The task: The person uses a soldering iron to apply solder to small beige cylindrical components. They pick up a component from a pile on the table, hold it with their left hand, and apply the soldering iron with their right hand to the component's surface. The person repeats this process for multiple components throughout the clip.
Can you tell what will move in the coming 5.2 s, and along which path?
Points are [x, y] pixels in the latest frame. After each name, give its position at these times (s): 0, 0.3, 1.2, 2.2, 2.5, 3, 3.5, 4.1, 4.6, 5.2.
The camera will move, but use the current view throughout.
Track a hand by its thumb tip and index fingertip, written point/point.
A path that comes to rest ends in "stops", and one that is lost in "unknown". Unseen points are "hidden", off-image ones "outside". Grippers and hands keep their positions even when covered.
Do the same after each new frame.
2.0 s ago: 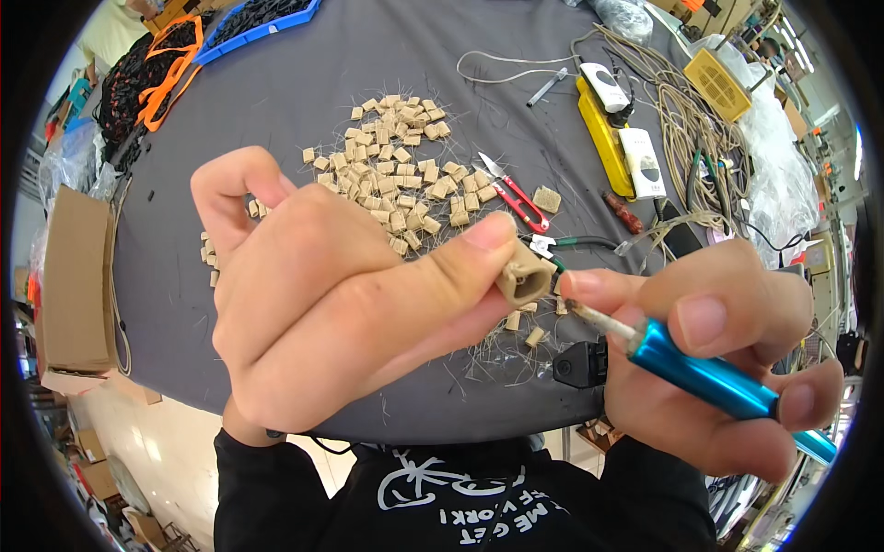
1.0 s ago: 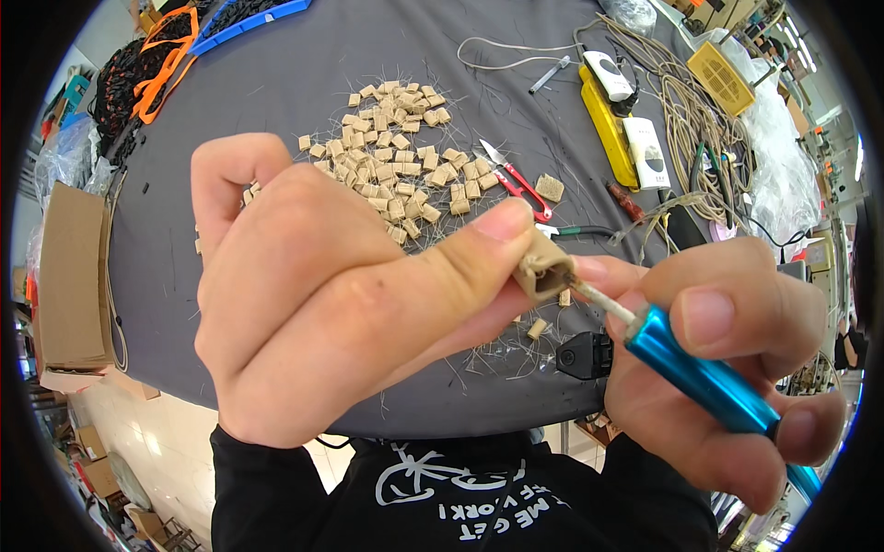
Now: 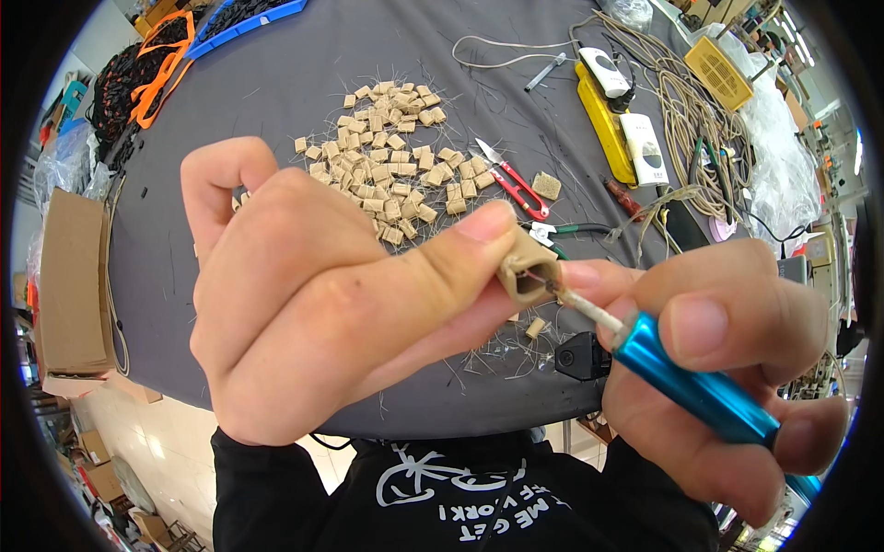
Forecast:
blue soldering iron: [698, 392] [681, 382] [677, 358] [658, 378] [666, 378] [614, 198] [583, 196] [608, 186] [731, 236] [731, 255]
small beige stitched cylinder: [528, 269] [515, 267] [512, 257] [498, 260] [494, 259] [495, 236] [512, 235] [505, 231] [512, 253] [531, 258]
left hand: [472, 270]/[444, 233] [433, 262]/[426, 229] [429, 252]/[435, 220] [431, 262]/[443, 222] [430, 259]/[435, 228] [448, 246]/[436, 185] [455, 256]/[469, 172] [486, 278]/[453, 170] [492, 292]/[440, 200] [462, 288]/[457, 203]
right hand: [707, 131]/[631, 236] [712, 200]/[611, 264] [813, 228]/[601, 188] [659, 388]/[548, 339] [713, 315]/[598, 289] [518, 274]/[512, 172] [544, 245]/[492, 255] [596, 207]/[498, 224] [831, 250]/[801, 156] [840, 315]/[822, 201]

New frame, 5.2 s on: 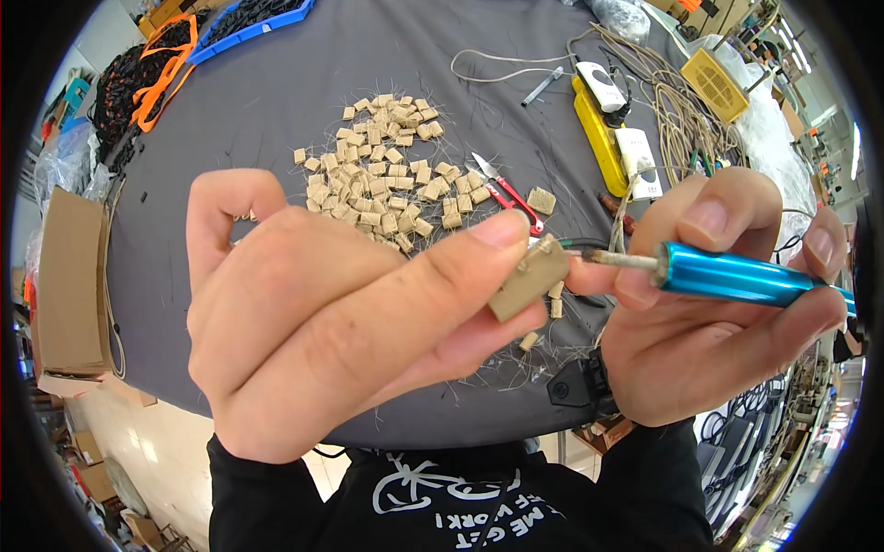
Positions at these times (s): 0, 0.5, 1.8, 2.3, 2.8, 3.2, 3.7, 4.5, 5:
blue soldering iron: [725, 277] [721, 277] [788, 226] [793, 188] [793, 154] [817, 168] [797, 154] [792, 154] [809, 168]
small beige stitched cylinder: [529, 277] hidden [323, 85] [298, 123] [287, 258] [288, 306] [288, 306] [288, 306] hidden
small beige stitched cylinder: [508, 328] [508, 328] [508, 328] [508, 328] [508, 328] [508, 328] [508, 328] [512, 330] [578, 268]
right hand: [832, 334]/[817, 225] [833, 330]/[812, 228] [838, 231]/[819, 186] [837, 173]/[803, 122] [824, 135]/[781, 89] unknown

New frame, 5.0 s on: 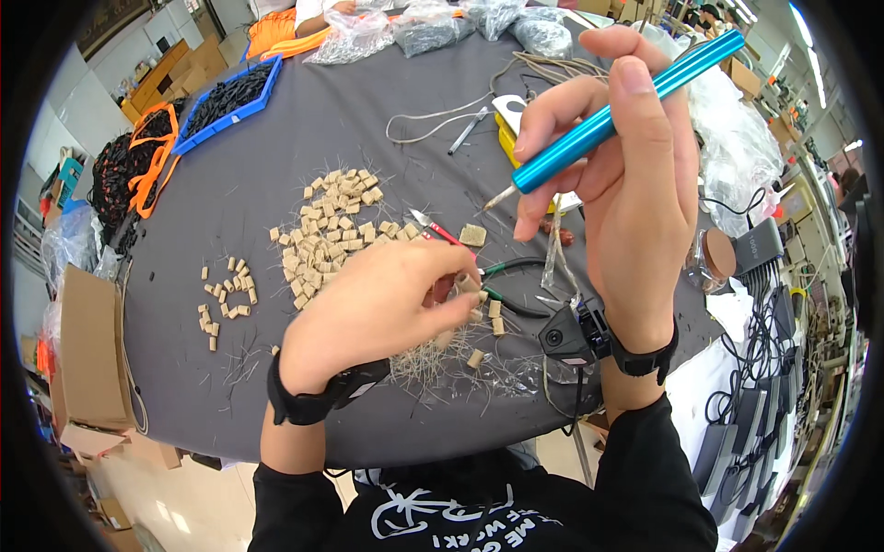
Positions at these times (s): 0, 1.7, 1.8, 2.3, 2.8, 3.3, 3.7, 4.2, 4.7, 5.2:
blue soldering iron: [619, 115] [523, 147] [525, 147] [567, 139] [650, 205] [660, 204] [633, 200] [619, 200] [626, 197] [634, 187]
small beige stitched cylinder: [468, 286] [423, 172] [422, 173] [409, 160] [400, 143] [436, 162] [437, 162] [432, 161] [438, 163] [428, 163]
left hand: [468, 302]/[464, 287] [387, 151]/[469, 180] [383, 155]/[468, 183] [380, 126]/[434, 214] [373, 110]/[442, 189] [397, 110]/[472, 204] [402, 127]/[473, 202] [446, 150]/[429, 198] [437, 147]/[446, 200] [400, 174]/[450, 195]
right hand: [654, 65]/[580, 39] [422, 239]/[456, 134] [423, 241]/[456, 136] [472, 183]/[497, 116] [698, 134]/[651, 76] [769, 190]/[706, 132] [746, 172]/[677, 135] [738, 175]/[663, 135] [748, 178]/[667, 129] [766, 189]/[697, 109]

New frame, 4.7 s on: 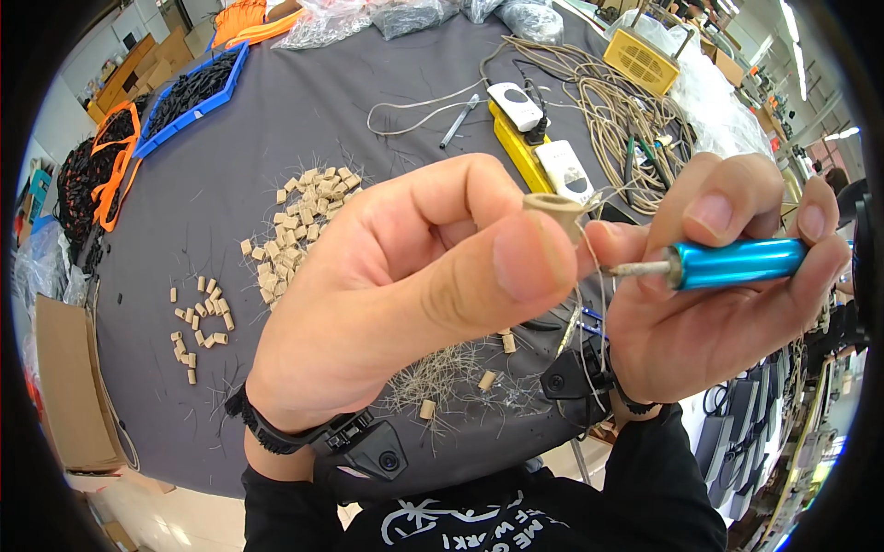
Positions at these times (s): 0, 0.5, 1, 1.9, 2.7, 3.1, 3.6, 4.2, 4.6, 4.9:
blue soldering iron: [732, 262] [729, 242] [723, 239] [738, 255] [738, 252] [732, 253] [667, 199] [699, 213] [708, 195] [754, 223]
small beige stitched cylinder: [555, 221] [552, 232] [551, 230] [554, 236] [557, 238] [557, 236] [497, 196] [504, 199] [465, 200] [513, 227]
left hand: [550, 190]/[516, 249] [531, 266]/[521, 241] [522, 261]/[522, 236] [513, 182]/[560, 258] [518, 180]/[565, 235] [521, 187]/[559, 259] [437, 124]/[513, 240] [437, 146]/[523, 238] [391, 116]/[501, 248] [467, 157]/[520, 269]
right hand: [841, 271]/[797, 208] [839, 268]/[818, 190] [838, 268]/[812, 194] [847, 323]/[843, 245] [852, 291]/[779, 178] [842, 303]/[822, 220] [650, 156]/[559, 128] [636, 199]/[624, 172] [659, 171]/[626, 151] [835, 210]/[785, 104]

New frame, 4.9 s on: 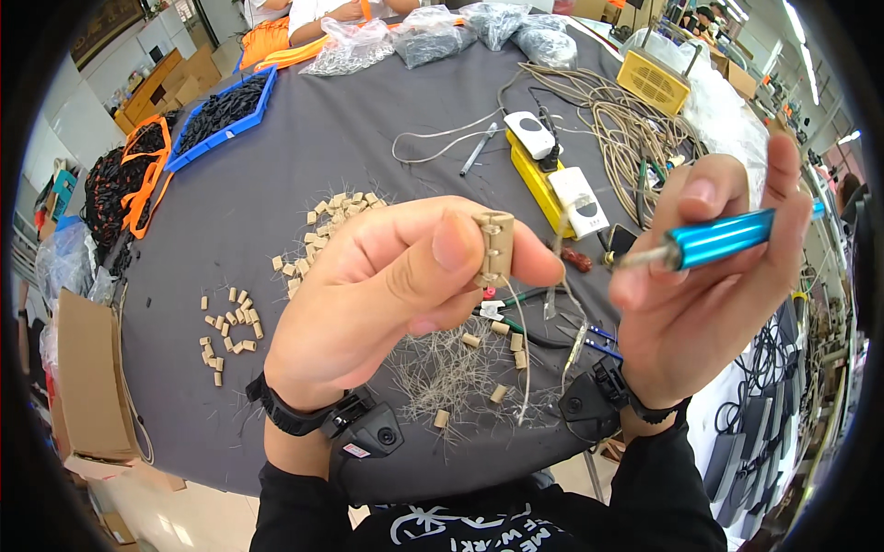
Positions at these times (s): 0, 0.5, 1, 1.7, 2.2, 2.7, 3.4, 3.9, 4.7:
blue soldering iron: [725, 236] [688, 259] [692, 250] [697, 252] [694, 251] [689, 250] [691, 250] [687, 265] [686, 263]
left hand: [452, 202]/[508, 283] [459, 220]/[498, 277] [460, 219]/[499, 270] [453, 211]/[493, 281] [458, 206]/[497, 277] [461, 199]/[494, 267] [461, 199]/[492, 272] [453, 196]/[498, 273] [458, 193]/[502, 271]
right hand: [808, 214]/[753, 118] [822, 252]/[766, 161] [822, 255]/[687, 180] [829, 278]/[691, 179] [823, 277]/[675, 188] [826, 286]/[650, 268] [820, 278]/[688, 215] [822, 278]/[683, 193] [825, 277]/[688, 185]

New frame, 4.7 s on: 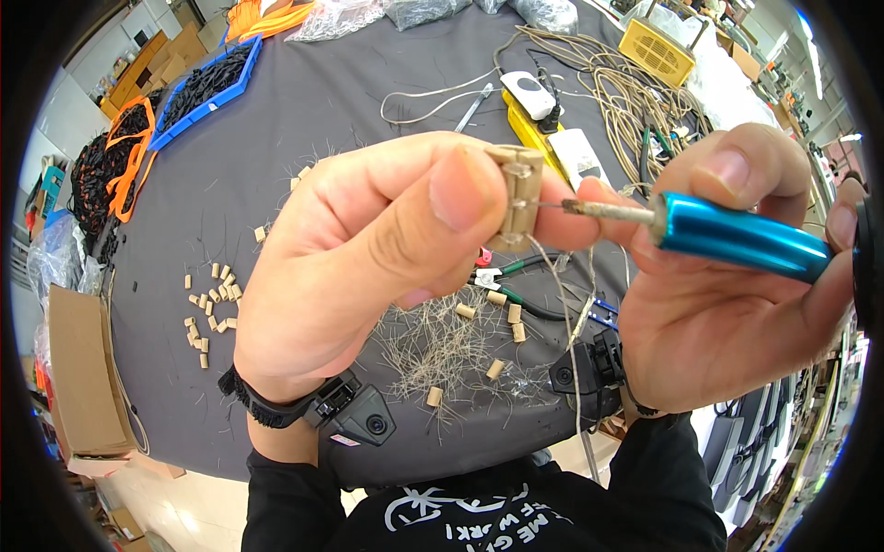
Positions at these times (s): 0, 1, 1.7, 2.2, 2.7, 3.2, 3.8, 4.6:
blue soldering iron: [727, 233] [720, 227] [723, 226] [726, 246] [723, 248] [747, 230] [761, 249] [769, 243]
small beige stitched cylinder: [517, 199] [509, 198] [514, 197] [517, 198] [521, 199] [516, 201] [519, 230] [502, 234]
left hand: [449, 117]/[505, 234] [428, 126]/[493, 234] [430, 126]/[492, 239] [440, 111]/[504, 225] [445, 121]/[508, 218] [441, 148]/[510, 221] [534, 268]/[467, 180] [521, 245]/[447, 214]

